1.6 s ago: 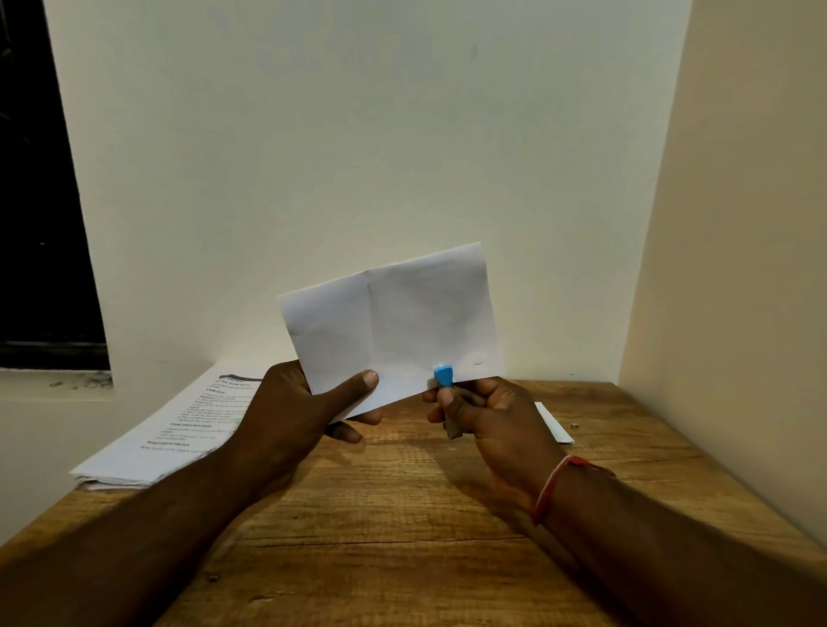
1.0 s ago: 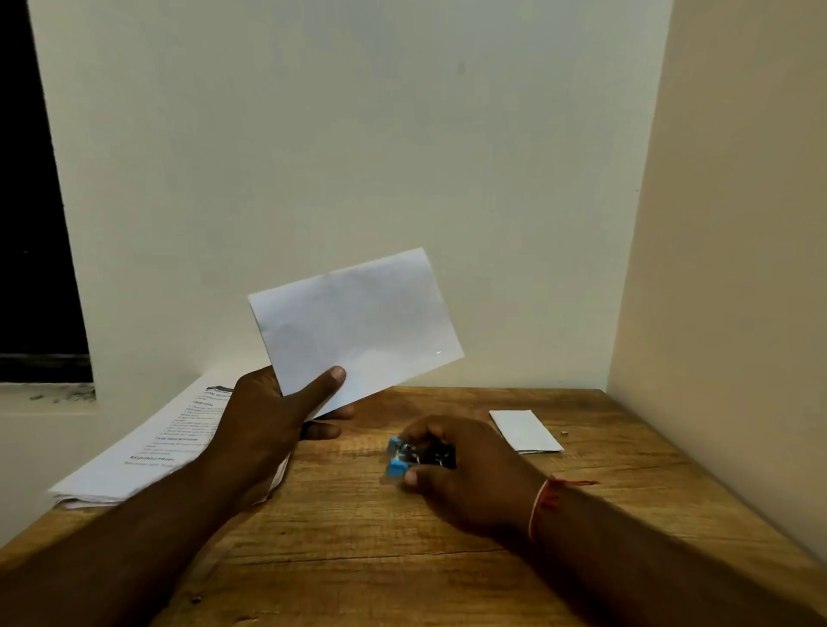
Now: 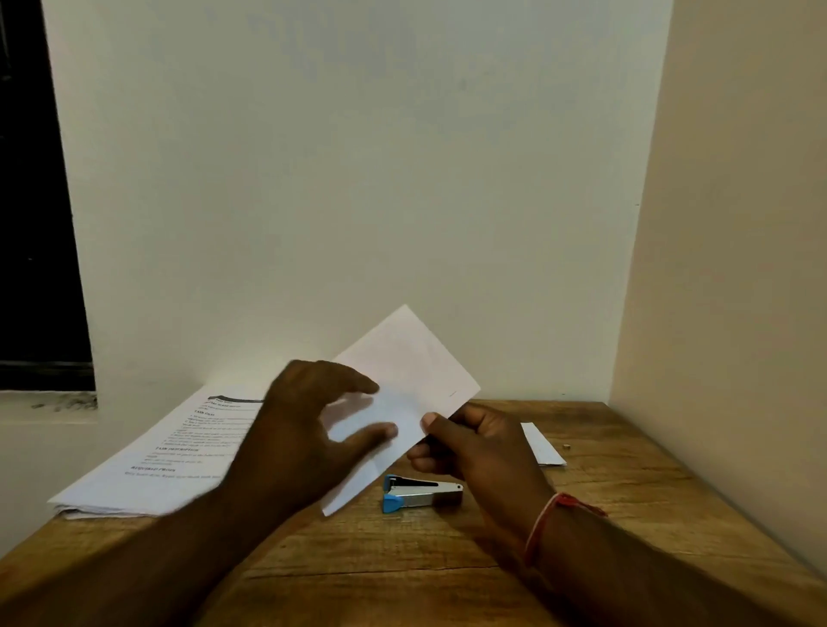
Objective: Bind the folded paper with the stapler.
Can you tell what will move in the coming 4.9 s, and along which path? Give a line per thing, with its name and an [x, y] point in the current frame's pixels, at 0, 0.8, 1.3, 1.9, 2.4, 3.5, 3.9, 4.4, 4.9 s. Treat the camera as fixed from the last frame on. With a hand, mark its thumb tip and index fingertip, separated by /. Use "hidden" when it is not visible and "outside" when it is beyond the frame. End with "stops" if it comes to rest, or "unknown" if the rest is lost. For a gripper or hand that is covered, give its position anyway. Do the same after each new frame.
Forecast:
folded white paper sheet: [394, 394] [389, 450] [387, 455] [390, 459] [378, 470] [399, 443] [399, 439] [404, 423] [409, 444]
left hand: [394, 432]/[370, 386] [388, 412]/[394, 419] [391, 427]/[397, 428] [394, 426]/[399, 425] [389, 418]/[392, 421] [398, 435]/[401, 439] [393, 424]/[399, 435] [377, 419]/[386, 401] [398, 439]/[390, 439]
right hand: [431, 416]/[422, 417] [403, 431]/[399, 410] [407, 431]/[400, 431] [413, 423]/[405, 431] [396, 442]/[394, 446] [417, 418]/[411, 432] [412, 424]/[402, 443] [418, 421]/[448, 369] [426, 405]/[423, 419]

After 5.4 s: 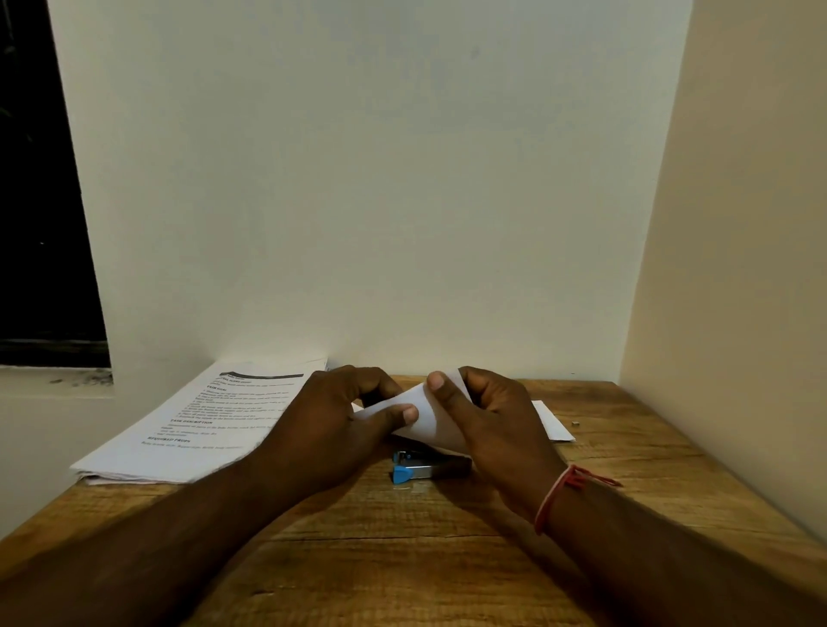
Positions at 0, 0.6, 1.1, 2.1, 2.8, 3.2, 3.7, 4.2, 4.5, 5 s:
folded white paper sheet: [421, 414] [375, 434] [400, 353] [370, 349] [385, 328] [401, 338] [404, 330] stops
small blue and silver stapler: [429, 467] [429, 467] [429, 467] [429, 467] [410, 427] [418, 417] [413, 422] [415, 421] [416, 420] [420, 416]
left hand: [408, 410]/[402, 412] [365, 383]/[354, 407] [364, 359]/[359, 385] [348, 375]/[335, 359] [358, 355]/[343, 346] [365, 361]/[349, 354] [366, 354]/[354, 350] [370, 355]/[355, 351] [371, 358]/[357, 352] [374, 362]/[361, 353]
right hand: [434, 373]/[429, 390] [445, 429]/[432, 415] [467, 381]/[472, 380] [490, 372]/[483, 359] [410, 425]/[405, 417] [417, 411]/[405, 406] [413, 422]/[412, 406] [417, 420]/[414, 406] [418, 419]/[415, 407] [423, 415]/[418, 408]

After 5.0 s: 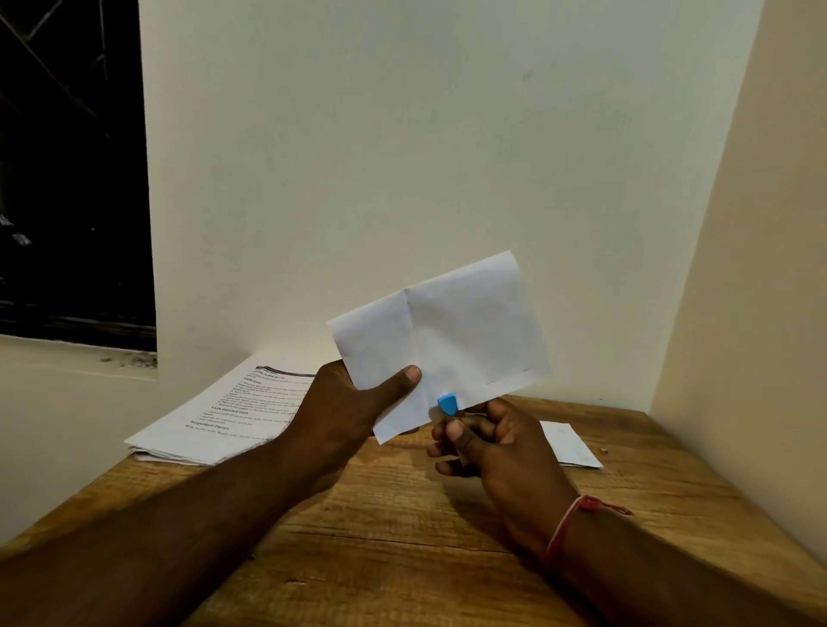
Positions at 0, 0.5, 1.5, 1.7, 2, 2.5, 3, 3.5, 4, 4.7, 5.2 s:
folded white paper sheet: [442, 343] [411, 337] [453, 378] [442, 387] [439, 389] [444, 405] [442, 420] [444, 413] [466, 379] [457, 401] [456, 401]
small blue and silver stapler: [454, 427] [441, 467] [445, 485] stops
left hand: [412, 369]/[398, 359] [396, 355]/[377, 348] [462, 449]/[442, 422] [451, 438]/[439, 420] [438, 420]/[440, 414] [440, 415]/[441, 414] [433, 426]/[430, 420] [432, 421]/[431, 412] [430, 411]/[439, 383] [420, 398]/[411, 402] [422, 403]/[412, 406]
right hand: [455, 426]/[450, 419] [431, 479]/[433, 461] [465, 408]/[453, 408] [466, 402]/[445, 410] [456, 424]/[445, 403] [445, 422]/[453, 399] [449, 440]/[459, 405] [445, 433]/[464, 397] [470, 394]/[467, 374] [504, 377]/[496, 381] [496, 385]/[493, 377]

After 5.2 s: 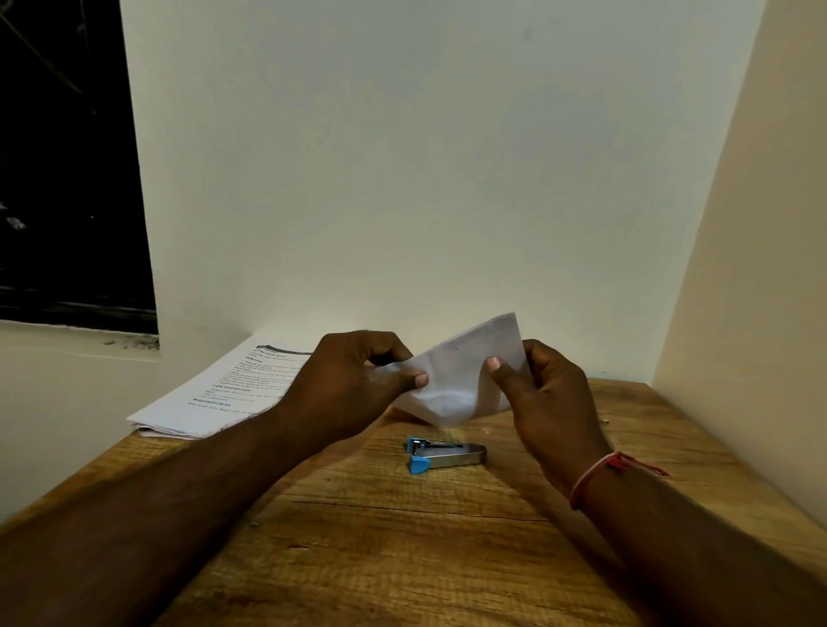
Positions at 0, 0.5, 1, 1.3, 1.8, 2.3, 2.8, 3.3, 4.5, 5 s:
folded white paper sheet: [455, 372] [438, 361] [438, 356] [438, 363] [436, 367] [405, 334] [434, 318] [445, 309] [469, 317] [475, 320]
small blue and silver stapler: [445, 455] [445, 455] [445, 455] [445, 455] [445, 455] [435, 453] [443, 429] [448, 424] [439, 429] [447, 427]
left hand: [421, 375]/[411, 378] [412, 371]/[418, 362] [404, 367]/[399, 353] [404, 373]/[398, 356] [398, 380]/[388, 355] [374, 349]/[358, 335] [397, 340]/[382, 319] [403, 333]/[385, 310] [421, 348]/[407, 330] [426, 363]/[418, 346]
right hand: [495, 356]/[493, 348] [479, 367]/[471, 374] [484, 376]/[485, 357] [486, 383]/[497, 356] [495, 375]/[503, 361] [403, 470]/[415, 444] [436, 390]/[418, 412] [443, 393]/[418, 403] [430, 398]/[414, 424] [436, 394]/[419, 426]

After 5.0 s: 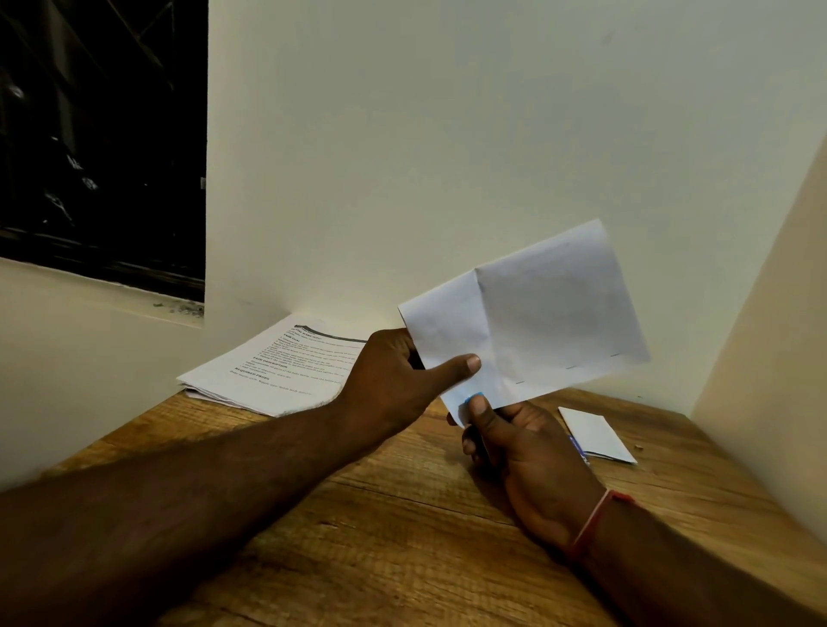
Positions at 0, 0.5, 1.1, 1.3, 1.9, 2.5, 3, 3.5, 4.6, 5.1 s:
folded white paper sheet: [522, 326] [524, 327] [498, 306] [493, 308] [480, 351] [501, 383] [494, 390] [490, 387] [490, 394] [485, 373]
small blue and silver stapler: [482, 429] [484, 431] [481, 416] [480, 448] [493, 461] stops
left hand: [467, 362]/[460, 345] [469, 366]/[461, 345] [444, 346]/[443, 339] [438, 343]/[437, 337] [435, 362]/[423, 353] [443, 343]/[427, 348] [438, 347]/[432, 357] [435, 343]/[433, 346] [459, 381]/[460, 394] [457, 380]/[456, 385]
right hand: [476, 395]/[453, 424] [476, 394]/[462, 431] [471, 399]/[462, 407] [443, 461]/[447, 432] [535, 383]/[609, 323] [556, 366]/[559, 365] [550, 369]/[557, 361] [525, 387]/[555, 344] [527, 395]/[532, 352] [534, 359]/[559, 361]

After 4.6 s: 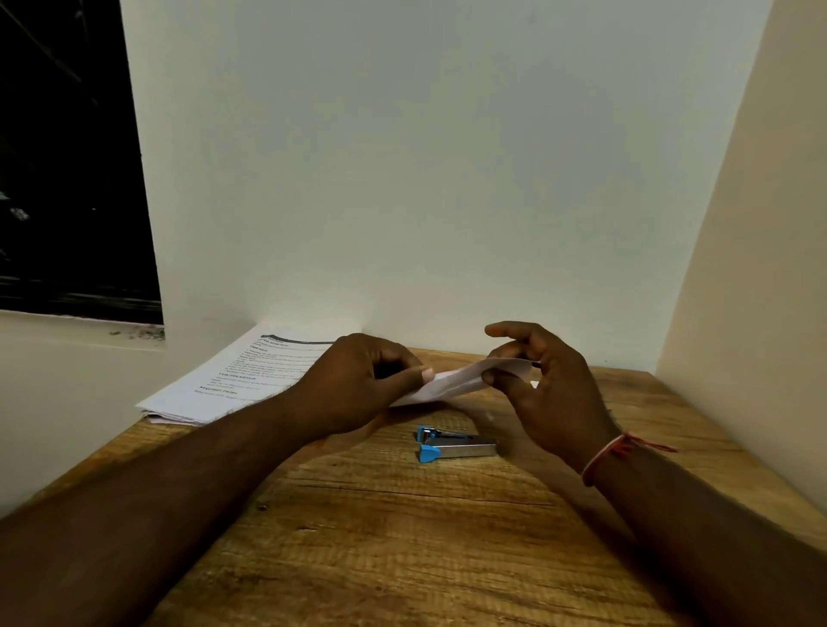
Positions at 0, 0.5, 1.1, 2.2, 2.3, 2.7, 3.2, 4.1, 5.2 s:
folded white paper sheet: [455, 380] [448, 360] [438, 352] [435, 331] [434, 331] [435, 331] [461, 370] stops
left hand: [423, 371]/[426, 383] [423, 370]/[422, 375] [434, 369]/[430, 360] [434, 379]/[433, 364] [434, 379]/[430, 362] [436, 373]/[434, 360] [442, 380]/[445, 383] [449, 376]/[448, 381] [449, 377]/[453, 381]
right hand: [492, 375]/[491, 333] [492, 340]/[517, 339] [432, 393]/[432, 410] [447, 394]/[447, 408] [445, 388]/[447, 407] [447, 385]/[450, 405] [448, 377]/[436, 397] [462, 366]/[448, 391] [486, 351]/[464, 376]

